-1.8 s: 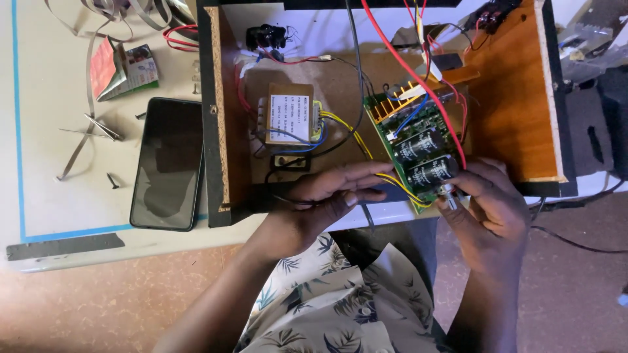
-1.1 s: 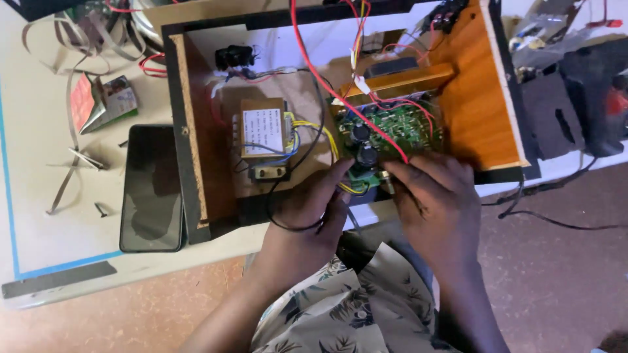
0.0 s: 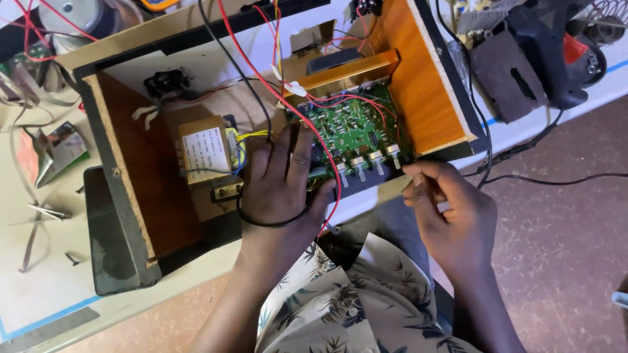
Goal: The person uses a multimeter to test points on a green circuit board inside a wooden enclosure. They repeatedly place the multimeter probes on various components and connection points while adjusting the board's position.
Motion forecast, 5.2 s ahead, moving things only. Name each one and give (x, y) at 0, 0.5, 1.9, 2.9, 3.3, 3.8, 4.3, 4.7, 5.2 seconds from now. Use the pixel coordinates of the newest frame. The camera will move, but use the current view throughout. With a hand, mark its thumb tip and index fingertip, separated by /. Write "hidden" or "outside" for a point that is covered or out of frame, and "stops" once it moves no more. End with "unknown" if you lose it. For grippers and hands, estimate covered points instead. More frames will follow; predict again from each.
green circuit board: (347, 128) (348, 126) (345, 108) (349, 123) (352, 130) stops
left hand: (330, 184)/(307, 127) (335, 174)/(307, 125) (322, 160)/(302, 123) (327, 170)/(315, 139) (324, 176)/(315, 151) stops
right hand: (412, 183)/(405, 169) (400, 188)/(405, 157) (386, 200)/(402, 142) (402, 190)/(403, 155) (408, 193)/(406, 161) (403, 200)/(407, 161) (401, 197)/(406, 160) (402, 197)/(407, 161) (406, 194)/(407, 161)

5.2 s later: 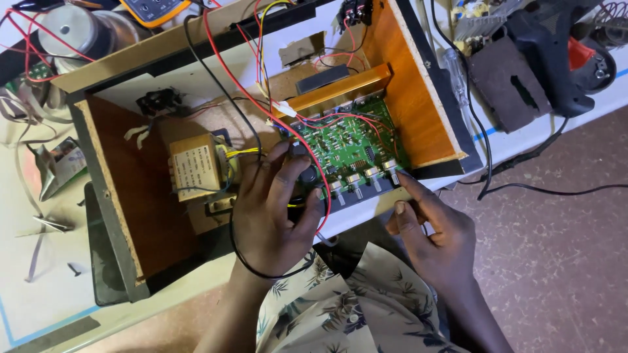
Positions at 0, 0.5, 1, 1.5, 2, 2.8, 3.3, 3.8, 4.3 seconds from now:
red multimeter lead: (276, 122) (276, 122) (276, 122) (276, 122) (309, 123) (324, 168) (343, 141) (338, 136) (332, 126)
black multimeter lead: (260, 151) (258, 152) (253, 157) (250, 166) (243, 182) (253, 180) (253, 171) (259, 157) (246, 171)
left hand: (313, 188)/(305, 163) (311, 187)/(305, 165) (285, 190)/(288, 173) (266, 198)/(280, 186) (268, 250)/(279, 232) (275, 307)/(296, 304) (309, 253)/(311, 242) (323, 260)/(320, 258) (271, 226)/(315, 200)
right hand: (401, 207)/(402, 172) (393, 213)/(381, 195) (356, 210)/(336, 201) (338, 206)/(328, 188) (355, 182)/(359, 175) (385, 254)/(374, 255) (358, 242)/(356, 232) (345, 240)/(348, 229) (341, 227)/(338, 214)

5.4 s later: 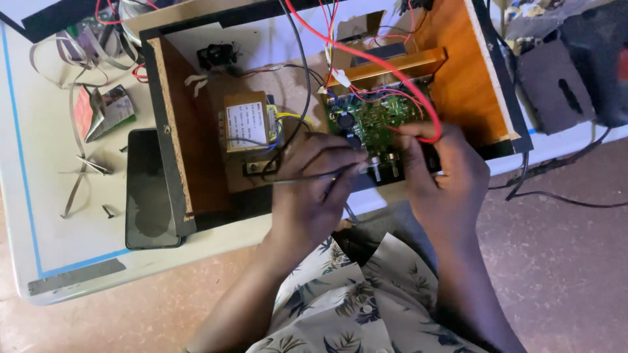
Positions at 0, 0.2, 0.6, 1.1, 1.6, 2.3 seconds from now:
red multimeter lead: (385, 65) (347, 87) (347, 81) (350, 81) stops
right hand: (409, 138)/(409, 131) (398, 140)/(399, 133) (403, 134)/(404, 128) (402, 135)/(405, 121) stops

